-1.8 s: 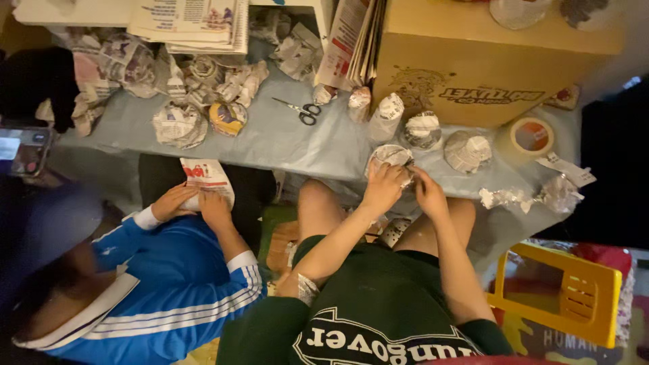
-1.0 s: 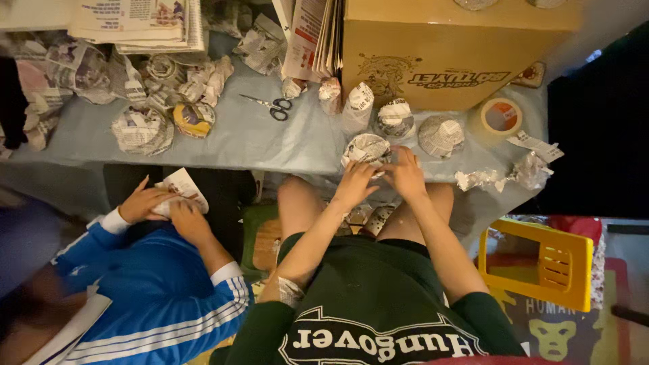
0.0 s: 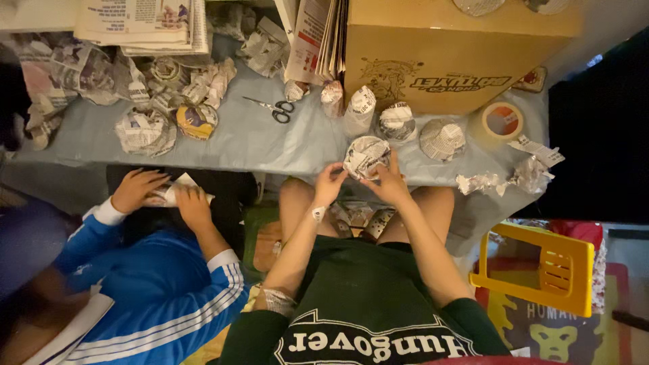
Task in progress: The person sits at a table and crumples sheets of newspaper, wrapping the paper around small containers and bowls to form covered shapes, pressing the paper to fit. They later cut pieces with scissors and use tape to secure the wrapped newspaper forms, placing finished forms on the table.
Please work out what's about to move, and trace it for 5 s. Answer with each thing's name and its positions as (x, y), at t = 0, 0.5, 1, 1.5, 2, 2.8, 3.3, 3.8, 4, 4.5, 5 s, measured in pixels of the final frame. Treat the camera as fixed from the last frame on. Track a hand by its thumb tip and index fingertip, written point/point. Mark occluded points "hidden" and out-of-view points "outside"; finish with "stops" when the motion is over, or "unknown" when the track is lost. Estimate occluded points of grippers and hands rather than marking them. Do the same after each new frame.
newspaper-wrapped shallow bowl: (367, 158) (372, 156) (382, 141) (390, 138) (392, 146) (389, 164) (397, 164) (401, 168) (402, 165) (407, 167) (407, 170)
clear tape strip: hidden hidden hidden hidden outside (374, 187) (394, 178) hidden hidden hidden hidden
left hand: (351, 165)/(348, 158) (357, 166)/(350, 156) (266, 14)/(265, 3) outside outside (371, 184)/(371, 180) (398, 173)/(392, 172) (401, 180)/(374, 169) (405, 196)/(408, 185) (414, 183)/(418, 169) (414, 186)/(392, 152)
right hand: (362, 182)/(371, 172) (355, 174)/(360, 164) (363, 161)/(372, 155) (374, 162)/(382, 154) (379, 175)/(385, 162) (384, 179)/(391, 172) (392, 180)/(397, 177) (393, 185)/(400, 181) (399, 186)/(402, 179) (402, 182)/(406, 179) (402, 189)/(407, 182)

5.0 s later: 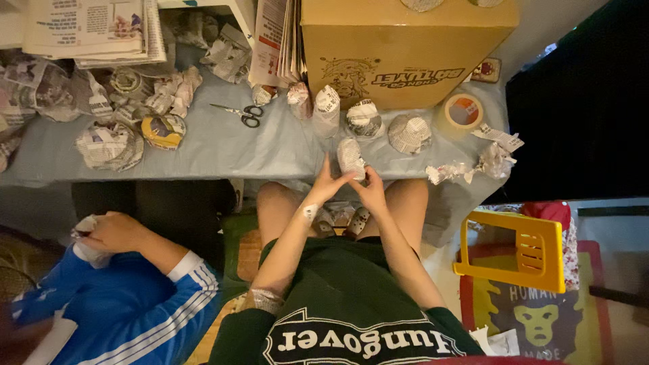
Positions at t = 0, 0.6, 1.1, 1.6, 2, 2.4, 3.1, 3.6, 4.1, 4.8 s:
newspaper-wrapped shallow bowl: (351, 159) (330, 172) (332, 170) (297, 158) (284, 120) (285, 122) (289, 125) (301, 148) (334, 149) (335, 148)
left hand: (356, 173)/(336, 144) (330, 180)/(314, 168) (325, 172)/(331, 174) (287, 159)/(293, 154) (278, 109)/(267, 117) (287, 110)/(271, 112) (298, 135)/(298, 125) (323, 169)/(320, 154) (353, 157)/(343, 131) outside
right hand: (348, 176)/(353, 170) (332, 189)/(339, 181) (327, 194)/(332, 180) (352, 164)/(391, 141) (353, 157)/(393, 135) (355, 159)/(395, 138) (354, 159)/(396, 138) (356, 173)/(396, 148) (359, 168)/(397, 141) (367, 163)/(404, 137)

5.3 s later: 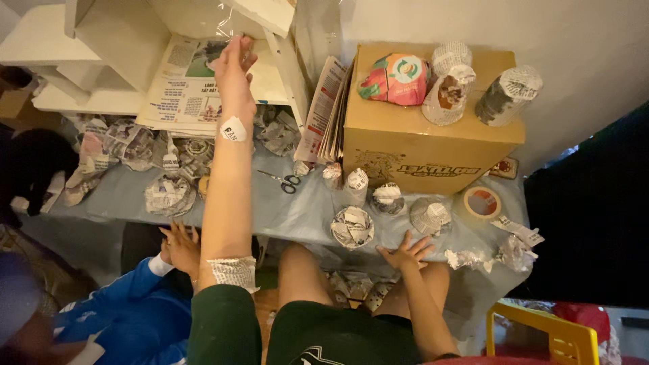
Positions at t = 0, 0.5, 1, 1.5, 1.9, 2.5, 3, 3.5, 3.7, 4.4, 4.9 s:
newspaper-wrapped shallow bowl: (353, 227) (353, 227) (353, 227) (353, 227) (348, 231) (350, 229) (350, 232) (347, 235) (380, 239) (433, 218) (435, 213)
clear tape strip: (225, 24) (287, 159) (324, 241) (339, 235) (338, 232) hidden hidden hidden hidden hidden hidden
left hand: (235, 41)/(243, 40) (272, 109)/(275, 116) (328, 247)/(330, 247) (339, 244)/(327, 236) (332, 245)/(325, 227) (339, 251)/(339, 234) (341, 253)/(338, 238) (334, 251)/(339, 246) (331, 256)/(323, 235) (333, 272)/(325, 234) (334, 268)/(325, 232)
right hand: (375, 249)/(410, 230) (373, 249)/(409, 230) (381, 243)/(396, 233) (343, 232)/(346, 231) (346, 231)/(352, 229) (345, 231)/(349, 228) (355, 232)/(370, 225) (353, 242)/(364, 238) (391, 244)/(399, 235) (423, 236)/(423, 221) (417, 235)/(420, 212)

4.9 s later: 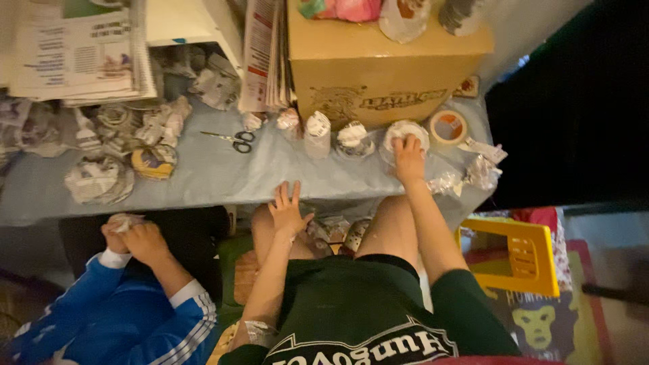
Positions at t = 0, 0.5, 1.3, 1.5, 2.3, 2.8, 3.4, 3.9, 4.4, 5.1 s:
small newspaper-wrapped bundle: (253, 121) (253, 121) (256, 116) (250, 135) (325, 214) (333, 213) (362, 175) (370, 167) (382, 171) (387, 169)
left hand: (313, 216)/(296, 181) (287, 176)/(280, 169) (255, 100)/(239, 90) (246, 126)/(234, 117) (313, 215)/(324, 205) (330, 218)/(317, 191) (268, 123)/(266, 109) outside outside outside
right hand: (393, 166)/(394, 140) (328, 188)/(364, 159) (326, 177)/(364, 148) (327, 180)/(365, 150) (334, 210)/(328, 202) (338, 217)/(342, 200) (371, 173)/(367, 166) (380, 162)/(376, 151) (396, 166)/(390, 155) (403, 165)/(398, 155)

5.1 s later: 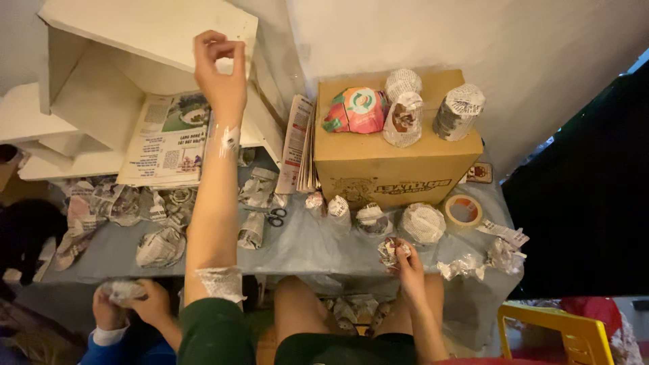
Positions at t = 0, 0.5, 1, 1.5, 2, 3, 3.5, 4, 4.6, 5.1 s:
small newspaper-wrapped bundle: (393, 252) (382, 267) (381, 272) (389, 268) (388, 267) (388, 267) (388, 267) (388, 267) (393, 268) (394, 278)
long clear tape strip: (237, 41) (280, 191) (333, 299) (350, 295) (336, 302) (301, 290) (271, 284) (354, 310) (450, 294) hidden
left hand: (241, 44)/(223, 36) (284, 203)/(241, 174) (316, 300)/(303, 276) (335, 300)/(328, 278) (322, 293)/(297, 274) (250, 282)/(229, 281) (260, 289)/(244, 281) (345, 305)/(342, 281) (388, 287)/(387, 254) (390, 288)/(393, 275)
right hand: (401, 251)/(398, 242) (387, 265)/(387, 252) (377, 270)/(379, 256) (378, 283)/(381, 276) (347, 310)/(353, 310) (349, 292)/(357, 290) (350, 283)/(367, 267) (364, 304)/(364, 299) (453, 303)/(451, 303) (433, 288)/(429, 290)

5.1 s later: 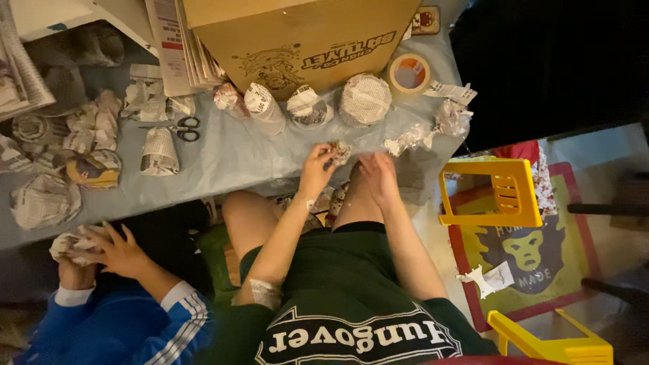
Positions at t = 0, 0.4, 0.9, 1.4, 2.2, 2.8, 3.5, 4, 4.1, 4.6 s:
small newspaper-wrapped bundle: (337, 154) (345, 185) (322, 190) (314, 197) (321, 201) (313, 193) (312, 195) (312, 193) (312, 193) (315, 204)
left hand: (335, 165)/(336, 151) (341, 193)/(340, 183) (321, 192)/(320, 174) (313, 197)/(300, 168) (319, 202)/(319, 184) (313, 199)/(303, 191) (323, 211)/(303, 192) (309, 198)/(305, 186) (309, 197)/(304, 185) (309, 197)/(302, 199)
right hand: (378, 155)/(375, 158) (363, 169)/(358, 169) (350, 177)/(345, 162) (330, 200)/(345, 155) (336, 196)/(346, 158) (333, 185)/(331, 189) (327, 187)/(332, 195) (316, 192)/(330, 175) (315, 198)/(319, 180) (327, 186)/(325, 191)

